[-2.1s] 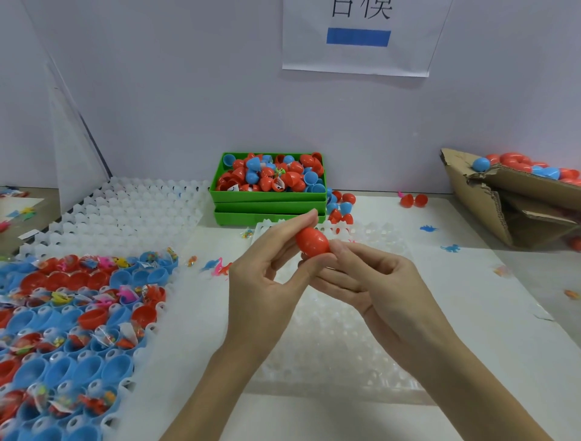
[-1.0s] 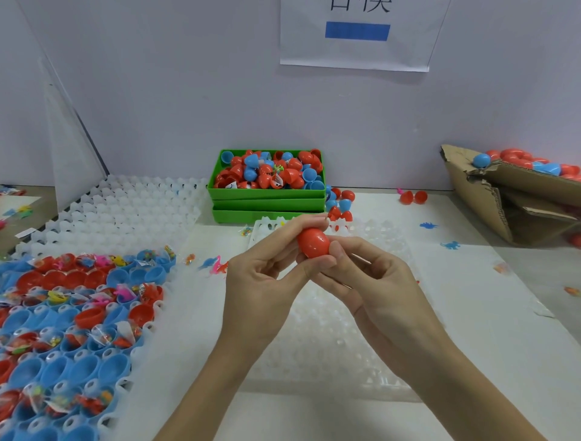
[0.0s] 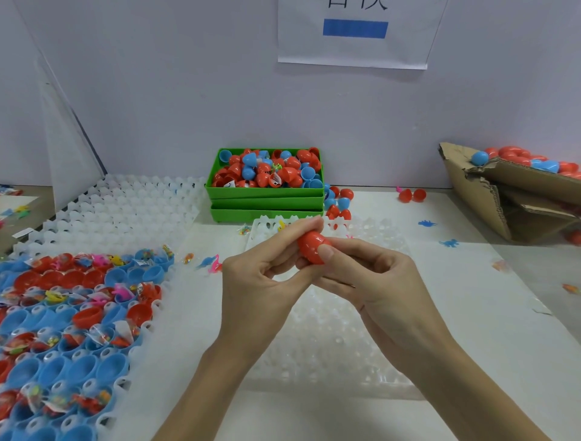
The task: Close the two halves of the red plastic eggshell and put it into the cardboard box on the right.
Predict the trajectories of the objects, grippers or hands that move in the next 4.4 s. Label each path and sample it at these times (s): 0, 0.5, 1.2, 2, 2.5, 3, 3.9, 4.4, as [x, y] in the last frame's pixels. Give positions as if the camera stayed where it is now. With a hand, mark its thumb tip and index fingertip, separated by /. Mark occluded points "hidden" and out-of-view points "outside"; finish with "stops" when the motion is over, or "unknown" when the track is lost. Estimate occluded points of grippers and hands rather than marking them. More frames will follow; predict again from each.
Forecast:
red plastic eggshell: [314, 246] [317, 248] [314, 243] [316, 245] [312, 236] [321, 235] [331, 230] hidden
left hand: [324, 263]/[312, 216] [324, 261]/[313, 217] [324, 253]/[321, 214] [328, 254]/[329, 223] [317, 247]/[325, 217] [316, 243]/[330, 214] [290, 227]/[314, 231] [291, 234]/[321, 263]
right hand: [325, 249]/[315, 238] [324, 251]/[317, 238] [329, 239]/[314, 234] [336, 240]/[318, 237] [324, 247]/[317, 214] [328, 248]/[327, 224] [325, 240]/[328, 215] [460, 132]/[442, 141]

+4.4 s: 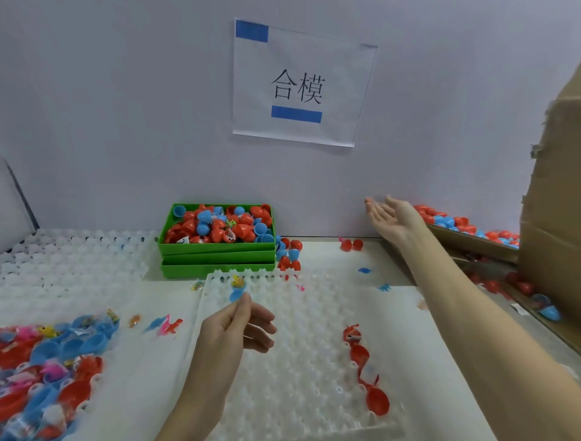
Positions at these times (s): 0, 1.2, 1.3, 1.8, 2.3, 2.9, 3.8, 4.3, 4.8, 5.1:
red plastic eggshell: [356, 346] [356, 346] [356, 346] [353, 334] [302, 365] [288, 318] [286, 298] [275, 304] [275, 304] [270, 311]
left hand: [246, 293]/[273, 319] [262, 308]/[279, 331] [262, 306]/[280, 331] [269, 313]/[281, 331] [293, 329]/[305, 336] [278, 316]/[284, 301] [271, 303]/[278, 288] [272, 302]/[265, 294] [265, 306]/[270, 296] [269, 309]/[256, 297]
right hand: [380, 198]/[369, 203] [365, 339]/[355, 333] [368, 346]/[355, 347] [360, 341]/[354, 340] [321, 349]/[304, 352] [295, 323]/[289, 297] [290, 305]/[282, 283] [285, 314]/[278, 278] [285, 313]/[277, 288] [280, 321]/[267, 293]

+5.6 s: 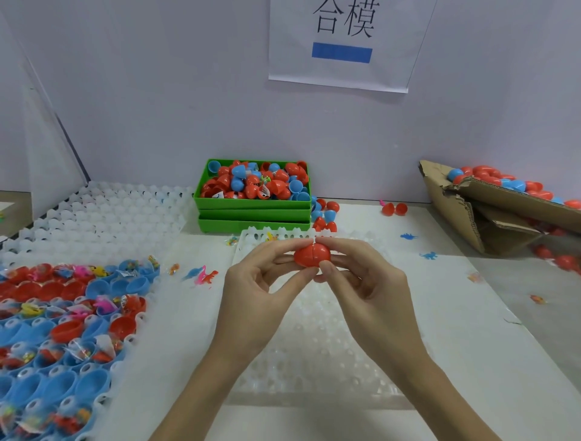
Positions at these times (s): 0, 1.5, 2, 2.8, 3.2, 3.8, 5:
red plastic eggshell: [312, 256] [313, 254] [313, 249] [308, 250] [310, 260] [311, 259] [349, 225]
left hand: [315, 270]/[309, 238] [307, 265]/[310, 233] [311, 266]/[304, 228] [317, 266]/[309, 220] [324, 268]/[319, 231] [321, 262]/[316, 232] [316, 261]/[299, 215]
right hand: [323, 267]/[320, 239] [319, 267]/[320, 235] [323, 264]/[323, 235] [326, 257]/[305, 242] [318, 269]/[287, 258] [315, 271]/[288, 264] [352, 228]/[334, 227]

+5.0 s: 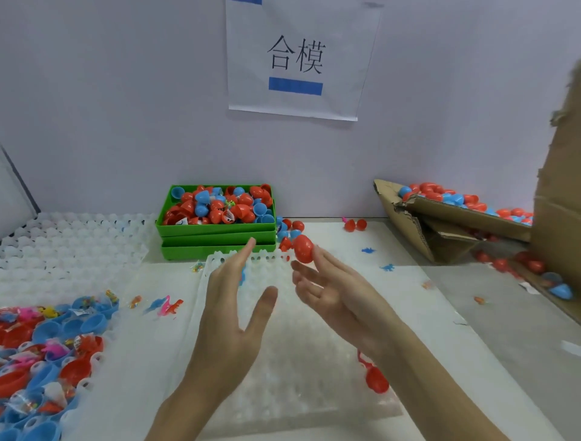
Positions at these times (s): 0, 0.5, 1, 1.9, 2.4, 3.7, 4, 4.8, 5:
red plastic eggshell: [303, 249] [396, 195] stops
red plastic eggshell: [374, 374] [374, 374] [374, 374] [321, 317] [282, 302] [279, 299] [272, 300] [277, 295] [282, 296]
left hand: [275, 285]/[257, 242] [255, 287]/[268, 294] [264, 299]/[273, 308] [337, 354]/[316, 310] [295, 308]/[284, 289] [291, 307]/[278, 284] [288, 307]/[279, 278] [280, 297]/[282, 275] [279, 296]/[283, 280]
right hand: [308, 250]/[292, 250] [370, 211]/[360, 204] [349, 324]/[347, 323] [324, 297]/[323, 296] [305, 286]/[304, 283] [295, 288]/[295, 287] [295, 294]/[287, 288] [293, 293]/[284, 280] [292, 293]/[287, 280]

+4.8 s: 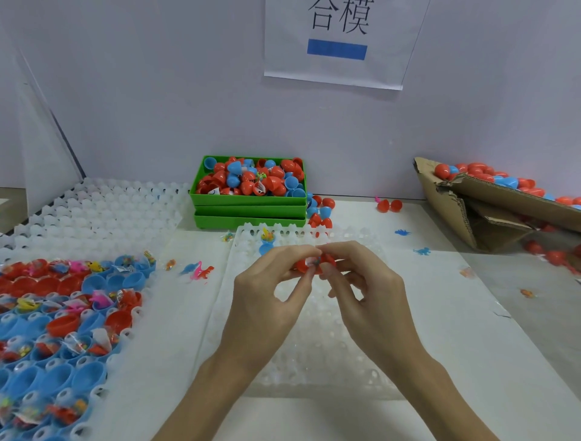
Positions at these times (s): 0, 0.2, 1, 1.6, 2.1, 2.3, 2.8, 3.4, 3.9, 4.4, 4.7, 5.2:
left hand: [313, 268]/[316, 246] [312, 266]/[317, 251] [315, 272]/[316, 240] [315, 272]/[318, 248] [318, 273]/[319, 261] [320, 275]/[308, 249] [302, 261]/[309, 247] [301, 259]/[300, 256] [310, 273]/[311, 242] [316, 274]/[313, 235] [314, 275]/[310, 231] [315, 279]/[307, 248]

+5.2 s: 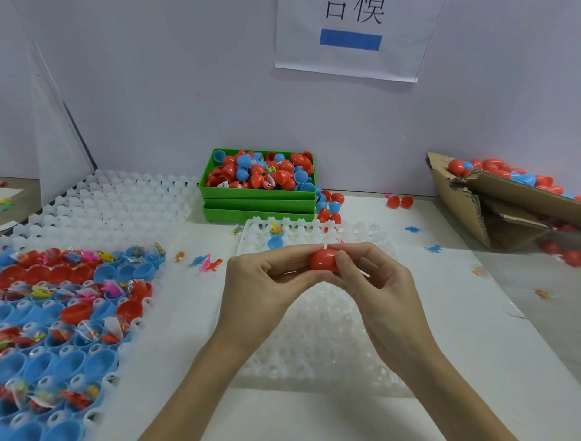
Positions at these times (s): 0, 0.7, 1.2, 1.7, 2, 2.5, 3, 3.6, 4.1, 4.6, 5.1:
left hand: [325, 274]/[318, 242] [327, 277]/[320, 249] [325, 279]/[317, 253] [333, 272]/[324, 232] [334, 269]/[333, 228] [334, 269]/[334, 241] [312, 262]/[330, 261] [315, 256]/[331, 257] [299, 248]/[318, 251] [264, 266]/[265, 253] [273, 258]/[279, 236]
right hand: [340, 254]/[328, 248] [338, 256]/[325, 254] [335, 256]/[325, 256] [335, 250]/[309, 244] [344, 242]/[309, 238] [340, 250]/[311, 241] [323, 267]/[304, 264] [331, 256]/[316, 252] [332, 254]/[315, 250] [278, 275]/[262, 277] [300, 245]/[278, 230]

